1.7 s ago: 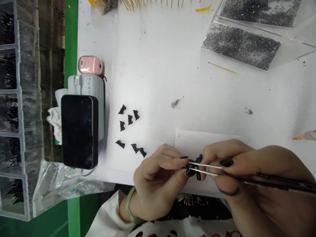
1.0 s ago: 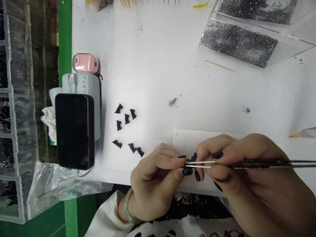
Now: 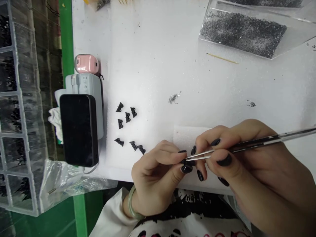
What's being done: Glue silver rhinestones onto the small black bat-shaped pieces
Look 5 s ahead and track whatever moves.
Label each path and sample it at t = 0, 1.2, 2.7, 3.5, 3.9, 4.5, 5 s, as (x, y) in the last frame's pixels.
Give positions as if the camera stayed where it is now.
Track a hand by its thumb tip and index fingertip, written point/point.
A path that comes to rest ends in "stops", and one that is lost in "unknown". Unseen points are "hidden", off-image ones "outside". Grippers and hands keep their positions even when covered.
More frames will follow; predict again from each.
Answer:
metal tweezers: (252, 144) (256, 145) (256, 130) (313, 142) (309, 142) (276, 140) (257, 136)
black bat-shaped piece: (186, 162) (189, 163) (186, 163) (141, 100) stops
black bat-shaped piece: (134, 145) (134, 145) (134, 145) (134, 145) (134, 145) (134, 145) (107, 161)
left hand: (187, 164)/(186, 157) (187, 164)/(188, 159) (189, 160)/(191, 152) (135, 104)/(147, 94) (114, 130)/(122, 120) (122, 139)/(127, 132) (130, 147)/(136, 141)
right hand: (204, 148)/(223, 152) (208, 148)/(218, 154) (216, 138)/(218, 147) (228, 136)/(233, 136) (227, 137)/(231, 134) (224, 136)/(233, 131) (225, 136)/(241, 132)

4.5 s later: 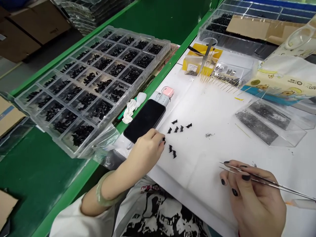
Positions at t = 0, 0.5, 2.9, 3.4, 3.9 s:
metal tweezers: (267, 182) (257, 180) (243, 140) (246, 151) (250, 164)
black bat-shaped piece: (170, 148) (171, 149) (214, 173) (212, 164) (212, 166)
left hand: (159, 140)/(163, 137) (166, 148)/(172, 146) (212, 181)/(214, 165) (211, 169)/(216, 159) (210, 172)/(215, 160)
right hand: (240, 169)/(243, 171) (237, 172)/(247, 175) (221, 140)/(227, 141) unknown

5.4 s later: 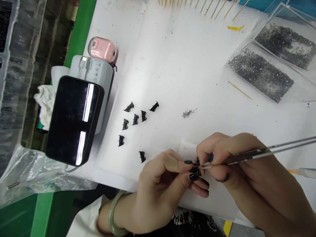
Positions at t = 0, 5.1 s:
metal tweezers: (259, 152) outside
right hand: (205, 165)/(214, 169) (274, 145)/(290, 150)

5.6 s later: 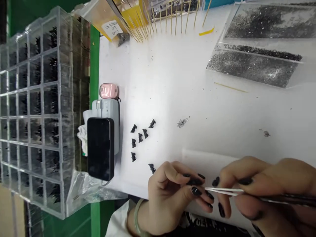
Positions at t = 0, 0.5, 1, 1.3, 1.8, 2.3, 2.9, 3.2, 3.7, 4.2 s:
metal tweezers: outside (249, 195) (251, 199) (255, 199) (254, 188) (257, 181) (260, 175) (256, 174) (273, 174) (303, 184)
black bat-shaped piece: (195, 182) (192, 182) (194, 182) (194, 181) (196, 183) (197, 184) (196, 183) (198, 183) (149, 153) (146, 149)
left hand: (196, 185)/(184, 184) (199, 188)/(183, 186) (199, 188)/(187, 186) (198, 187)/(187, 186) (196, 186)/(189, 188) (196, 184)/(191, 187) (196, 186)/(192, 187) (198, 185)/(196, 187) (142, 158)/(149, 142) (148, 169)/(157, 160)

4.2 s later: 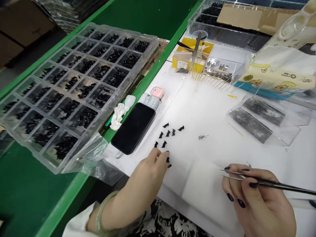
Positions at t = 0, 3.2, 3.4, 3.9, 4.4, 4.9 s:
metal tweezers: (269, 183) (229, 153) (228, 153) (234, 156) (234, 154) (233, 152)
black bat-shaped piece: (168, 163) (199, 166) stops
left hand: (160, 160)/(169, 156) (201, 170)/(200, 166) (199, 170)/(200, 163) (200, 170)/(200, 164) (198, 170)/(200, 163) (200, 170)/(203, 165)
right hand: (246, 173)/(245, 174) (218, 157)/(221, 156) (214, 153)/(218, 159) (208, 160)/(216, 163) (208, 159)/(215, 161) (208, 157)/(215, 160)

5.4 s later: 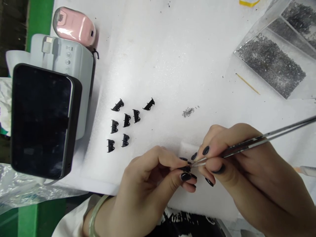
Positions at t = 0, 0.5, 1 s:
metal tweezers: (254, 142) (258, 133) (258, 134)
right hand: (200, 152)/(214, 162) (202, 146)/(217, 159) (201, 151)/(212, 162)

